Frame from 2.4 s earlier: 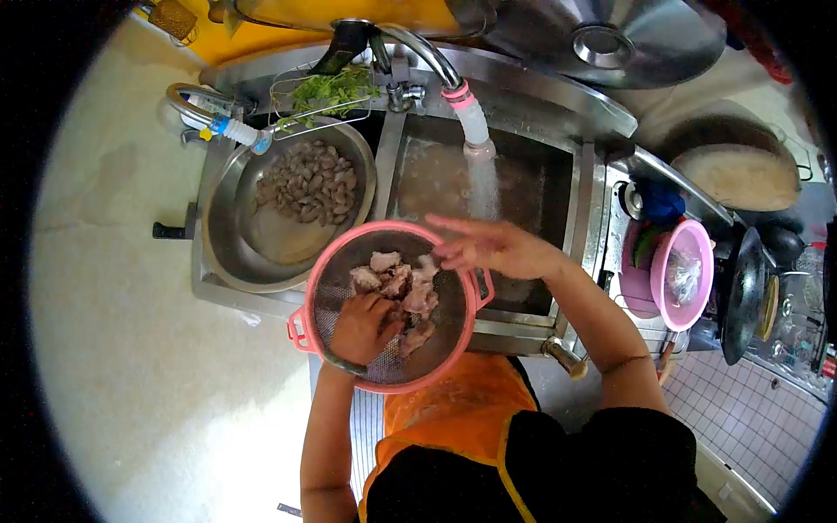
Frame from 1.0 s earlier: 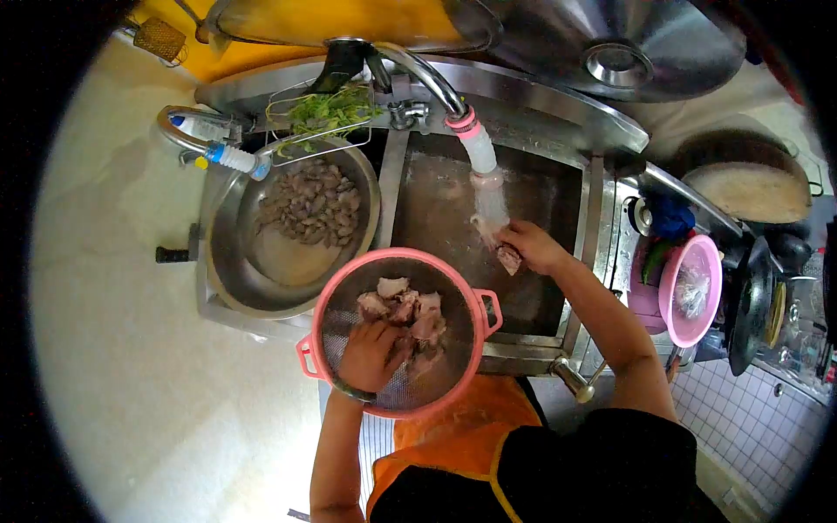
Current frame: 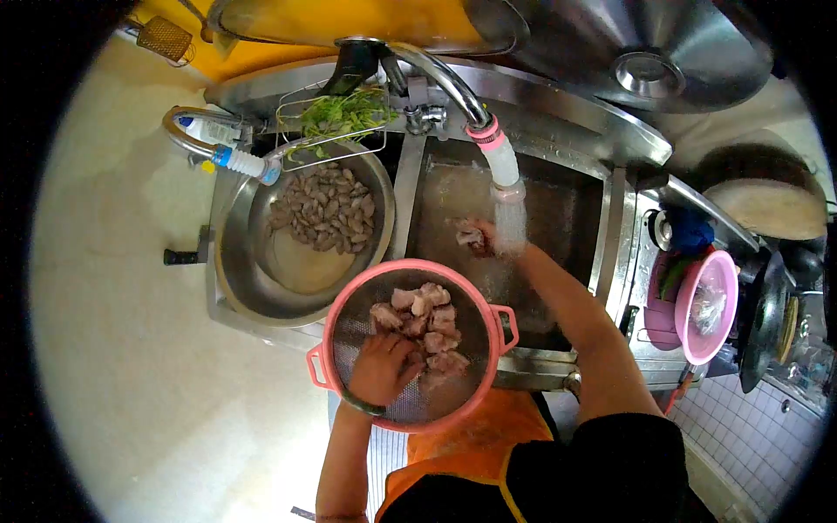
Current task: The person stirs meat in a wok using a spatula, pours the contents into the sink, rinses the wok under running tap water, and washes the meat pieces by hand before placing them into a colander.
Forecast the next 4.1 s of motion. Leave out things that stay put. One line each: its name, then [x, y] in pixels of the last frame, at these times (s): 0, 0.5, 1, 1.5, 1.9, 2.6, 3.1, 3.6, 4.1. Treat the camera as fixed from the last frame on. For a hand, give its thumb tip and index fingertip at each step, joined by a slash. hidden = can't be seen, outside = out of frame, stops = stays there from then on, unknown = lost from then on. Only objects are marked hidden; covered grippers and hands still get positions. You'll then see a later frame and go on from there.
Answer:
large pink meat piece: [473, 237] [502, 260] [431, 346] stops
right hand: [465, 231]/[458, 226] [507, 244]/[486, 259] [483, 279]/[486, 269] [495, 256]/[485, 258] [523, 248]/[504, 246] [502, 271]/[507, 257] [480, 321]/[479, 309] [509, 265]/[504, 261] [532, 256]/[515, 239]

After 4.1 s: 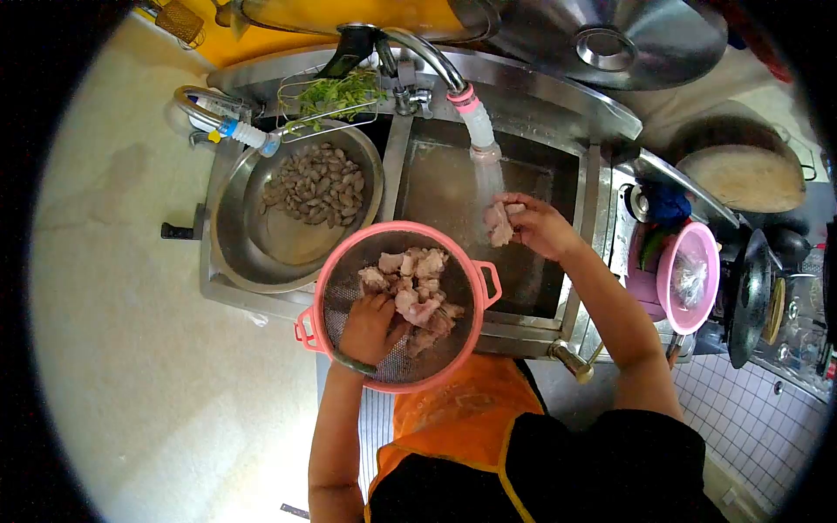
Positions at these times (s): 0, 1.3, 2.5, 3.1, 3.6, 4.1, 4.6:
reddish meat chunk: hidden [485, 229] [460, 245] [435, 263] [391, 307] [386, 306] [379, 297]
left hand: [404, 326]/[395, 306] [403, 326]/[395, 307] [403, 326]/[394, 310] [402, 322]/[392, 301] [388, 325]/[375, 289] [381, 321]/[378, 286] [377, 315]/[369, 285]
right hand: [510, 214]/[494, 202] [484, 205]/[469, 212] [468, 234]/[448, 221] [431, 238]/[424, 227] [395, 275]/[389, 268] [396, 286]/[387, 279] [399, 292]/[393, 283]

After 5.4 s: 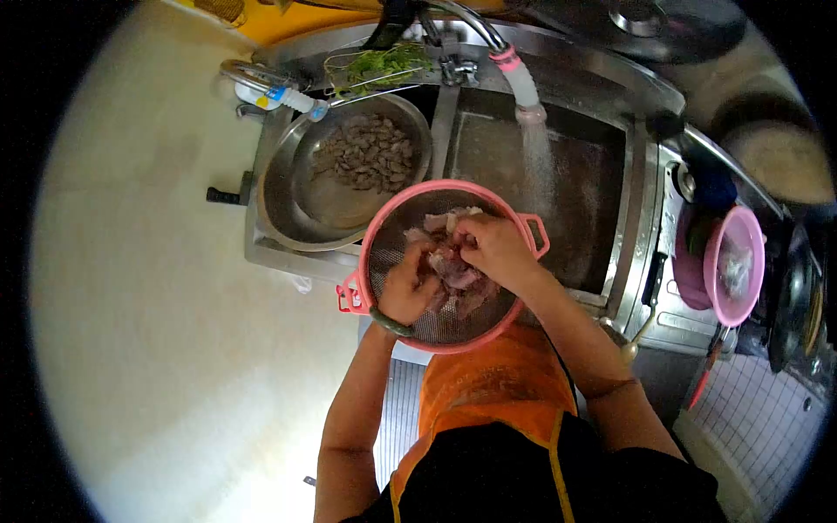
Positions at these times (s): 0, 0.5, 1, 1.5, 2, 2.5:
right hand: [468, 243]/[466, 231] [482, 347]/[481, 351] [446, 274]/[445, 276] [566, 281]/[568, 273] [509, 204]/[517, 195] [507, 175]/[493, 187]

